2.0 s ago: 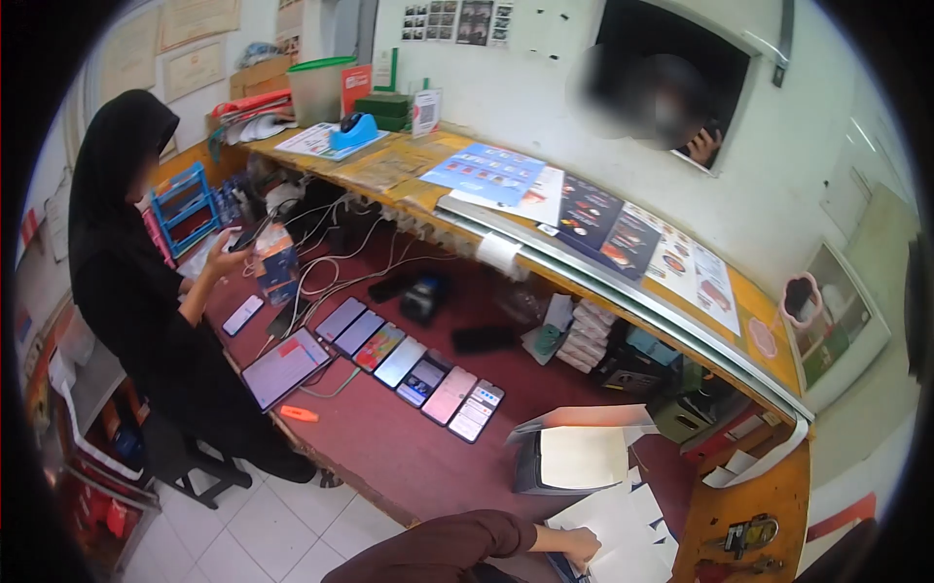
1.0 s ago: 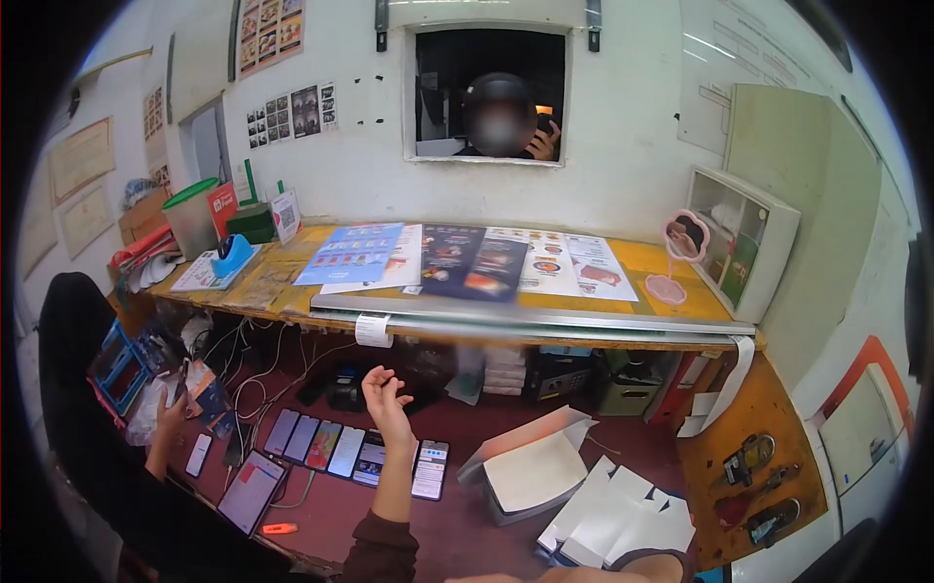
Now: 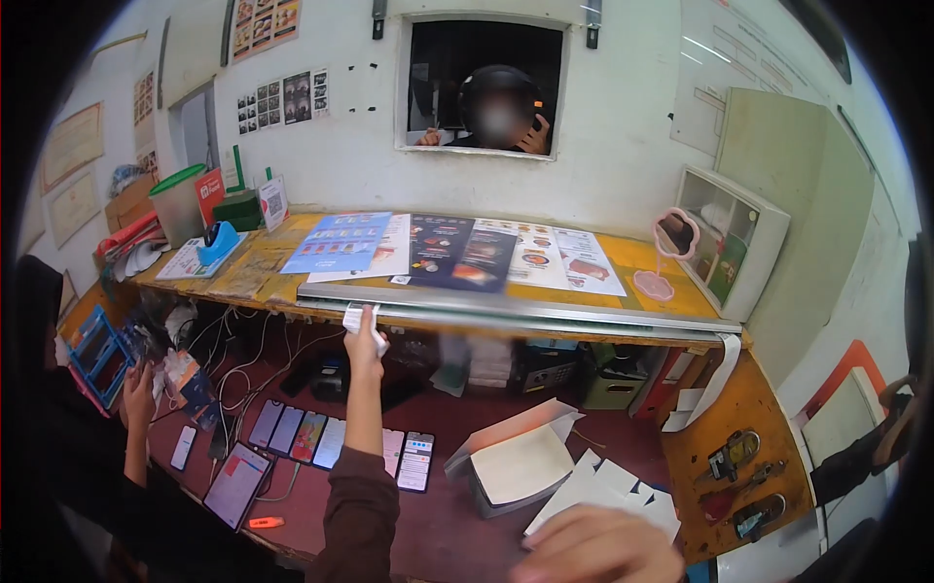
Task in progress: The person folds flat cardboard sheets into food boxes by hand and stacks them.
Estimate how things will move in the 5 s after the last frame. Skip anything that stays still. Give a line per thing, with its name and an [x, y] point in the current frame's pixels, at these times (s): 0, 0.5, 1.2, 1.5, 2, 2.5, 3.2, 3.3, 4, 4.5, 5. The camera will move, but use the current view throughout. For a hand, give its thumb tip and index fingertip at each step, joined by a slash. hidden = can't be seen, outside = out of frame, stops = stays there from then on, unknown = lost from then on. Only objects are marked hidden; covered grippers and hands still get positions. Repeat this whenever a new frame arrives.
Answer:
white paper receipt: [360, 321] [424, 370] [506, 205] [506, 195] [498, 193] [496, 169] hidden hidden hidden hidden hidden
blue and orange cardboard food box: [610, 493] [610, 493] [610, 493] [610, 493] [610, 493] [610, 493] [610, 493] [610, 493] [644, 519] [644, 520] [716, 472]
left hand: [367, 309]/[369, 314] [426, 372]/[437, 381] [451, 488]/[501, 462] [411, 437]/[471, 427] [386, 392]/[457, 396] [421, 368]/[468, 363] [482, 572]/[491, 566] [503, 567]/[513, 558] [585, 543]/[576, 542] [590, 539]/[587, 535] [640, 518]/[646, 505]
right hand: [561, 582]/[535, 561] [507, 465]/[502, 425] [526, 199]/[526, 191] [506, 213]/[515, 191] [498, 212]/[510, 185] [499, 196]/[507, 164] [643, 537]/[677, 534] [634, 556]/[672, 557] outside [556, 572]/[570, 558] [648, 572]/[648, 563]

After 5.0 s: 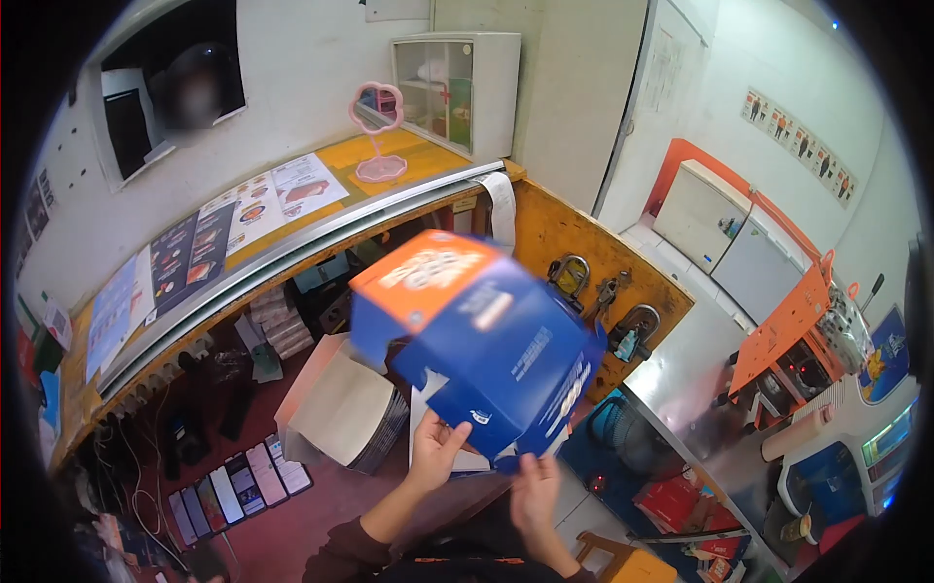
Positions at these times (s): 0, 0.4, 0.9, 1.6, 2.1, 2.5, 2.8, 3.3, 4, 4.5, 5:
blue and orange cardboard food box: [479, 347] [509, 412] [587, 405] [564, 421] [525, 422] [571, 422] [526, 411] [520, 413] [497, 415] [506, 447] [349, 411]
left hand: [459, 418]/[461, 399] [530, 456]/[510, 417] [498, 436]/[499, 425] [463, 415]/[492, 412] [475, 465]/[512, 468] [528, 439]/[520, 418] [490, 425]/[496, 411] [501, 448]/[494, 426] [445, 429]/[467, 417] [459, 483]/[447, 474] [341, 471]/[336, 451]
right hand: [525, 460]/[520, 450] [580, 459]/[590, 454] [557, 487]/[593, 463] [509, 480]/[525, 454] [564, 456]/[559, 441] [545, 453]/[549, 438] [551, 455]/[544, 435] [561, 442]/[564, 444] [530, 435]/[540, 428] [485, 450]/[494, 430] [368, 487]/[374, 478]

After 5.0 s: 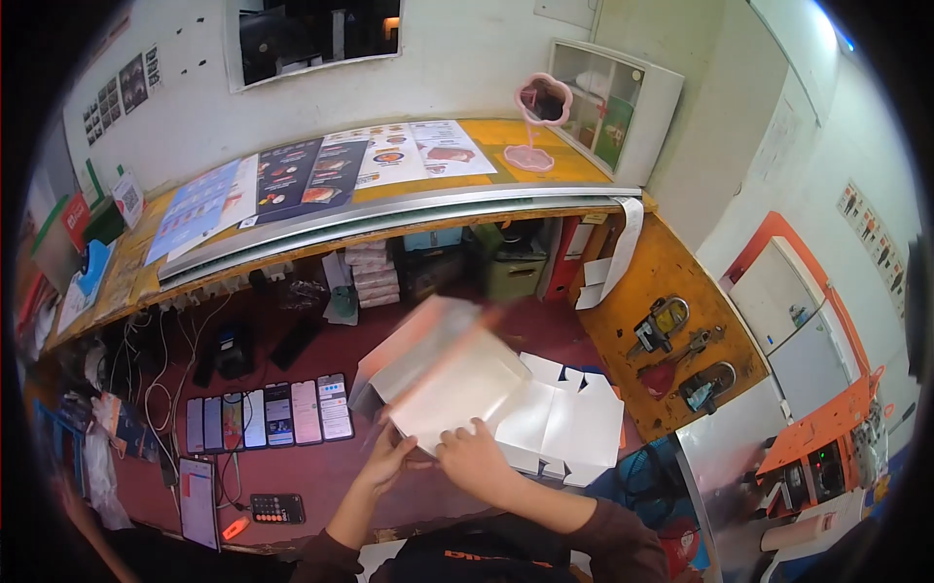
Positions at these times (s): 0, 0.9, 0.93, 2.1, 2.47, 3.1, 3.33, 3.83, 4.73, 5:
blue and orange cardboard food box: [445, 379] [426, 363] [427, 363] [425, 369] stops
blue and orange cardboard food box: [559, 423] [559, 423] [559, 423] [559, 423] [579, 405] [621, 382] [651, 432] [686, 449] [659, 456] [714, 463]
left hand: [418, 436]/[413, 415] [398, 436]/[403, 432] [399, 436]/[406, 432] [454, 448]/[441, 439] [531, 473]/[545, 446] [568, 409]/[574, 400] [585, 457]/[588, 422] [581, 422]/[613, 404] [546, 442]/[580, 452] [580, 495]/[615, 488]
right hand: [442, 460]/[450, 452] [414, 428]/[420, 423] [414, 427]/[420, 423] [489, 343]/[497, 338] [594, 447]/[579, 445] [610, 465]/[593, 462] [667, 487]/[669, 470] [663, 497]/[677, 482] [678, 489]/[666, 473] [664, 495]/[679, 479]

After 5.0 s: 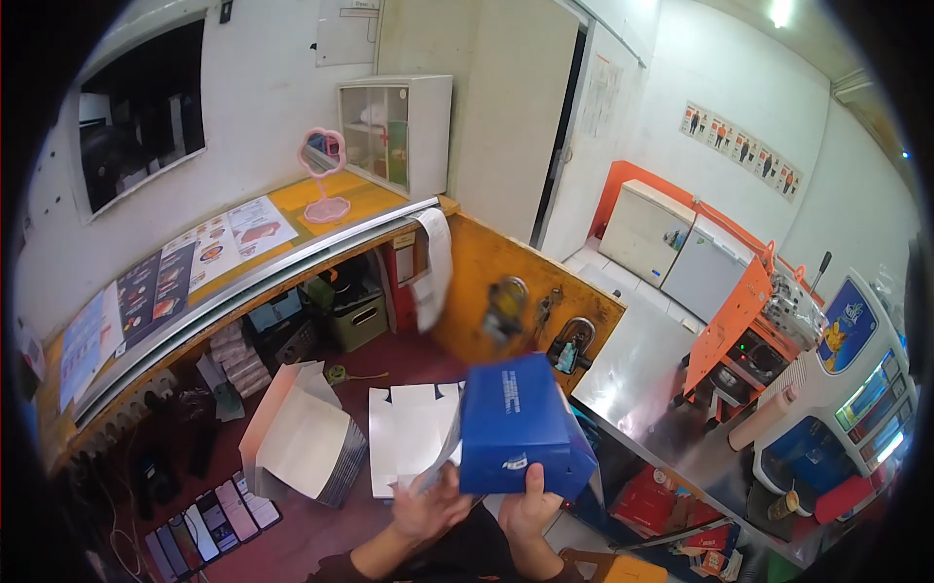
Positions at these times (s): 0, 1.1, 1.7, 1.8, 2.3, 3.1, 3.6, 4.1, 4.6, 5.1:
blue and orange cardboard food box: [518, 427] [488, 439] [441, 456] [371, 431] [273, 420] [296, 421] [293, 435] stops
blue and orange cardboard food box: [412, 434] [412, 434] [412, 434] [412, 434] [412, 434] [412, 434] [412, 434] [425, 416] [447, 411] [447, 417]
left hand: [430, 495]/[472, 478] [429, 461]/[438, 464] [397, 480]/[373, 447] [348, 477]/[347, 462] [299, 501]/[298, 495] [289, 495]/[287, 487] [324, 495]/[303, 484] [433, 490]/[429, 459] [422, 435]/[419, 437] [463, 456]/[455, 430]
right hand: [525, 468]/[541, 446] [487, 458]/[504, 438] [406, 487]/[404, 466] [377, 499]/[377, 487] [289, 485]/[301, 477] [287, 480]/[290, 476] [306, 396]/[319, 396] [433, 433]/[422, 437] [416, 505]/[421, 485] [569, 464]/[563, 455]

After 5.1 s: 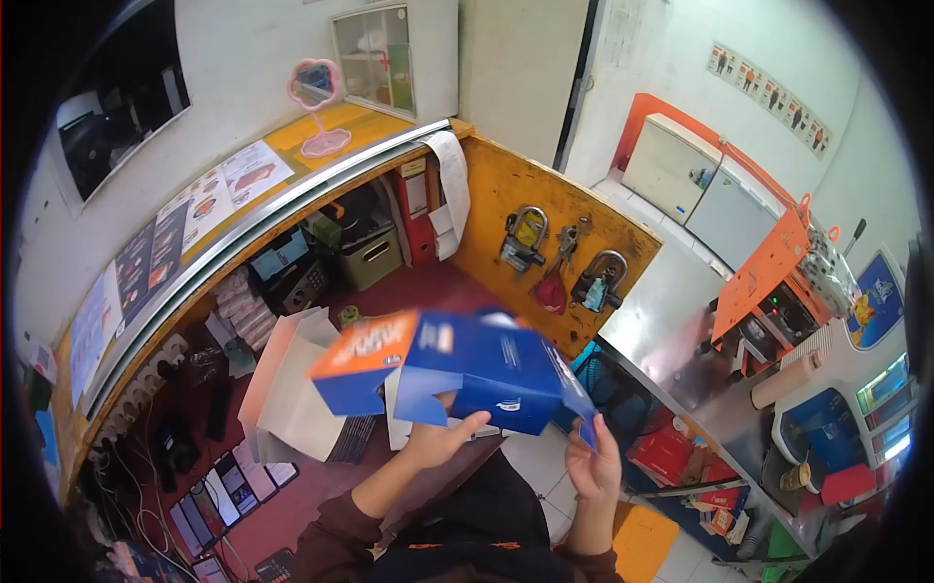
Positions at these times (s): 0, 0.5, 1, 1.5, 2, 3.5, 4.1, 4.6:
blue and orange cardboard food box: [460, 375] [480, 389] [509, 390] [516, 419] [478, 392] [481, 401] [399, 386] [274, 381]
left hand: [480, 412]/[472, 381] [454, 400]/[473, 371] [484, 427]/[472, 392] [407, 394]/[443, 386] [443, 430]/[483, 438] [450, 423]/[458, 435] [367, 433]/[373, 422] [310, 475]/[306, 466]
right hand: [598, 423]/[592, 412] [552, 442]/[563, 424] [564, 454]/[592, 419] [507, 461]/[515, 426] [560, 422]/[548, 405] [484, 431]/[518, 398] [392, 487]/[402, 457] [290, 466]/[295, 453]

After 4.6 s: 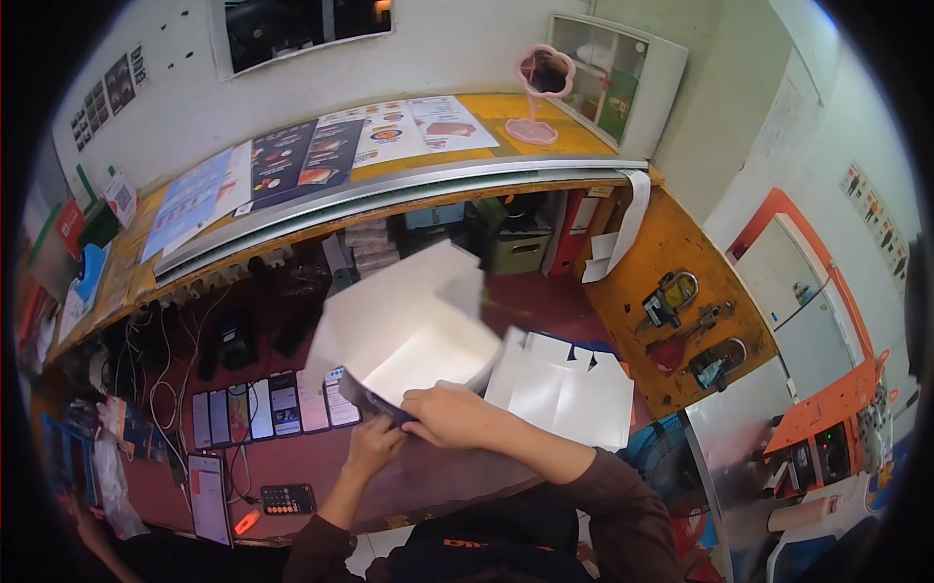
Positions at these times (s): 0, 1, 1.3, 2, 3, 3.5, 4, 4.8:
blue and orange cardboard food box: [413, 335] [443, 344] [420, 345] [431, 347] stops
blue and orange cardboard food box: [565, 391] [565, 391] [565, 391] [574, 393] [576, 405] [572, 407] [572, 407] [613, 377]
left hand: [400, 437]/[402, 427] [394, 412]/[395, 395] [399, 406]/[381, 389] [540, 448]/[550, 430] [546, 456]/[546, 452] [538, 467]/[547, 445] [537, 469]/[545, 445] [565, 384]/[565, 377]
right hand: [409, 428]/[418, 416] [404, 406]/[406, 394] [427, 337]/[444, 320] [568, 407]/[558, 403] [548, 456]/[537, 478] [547, 468]/[539, 470] stops

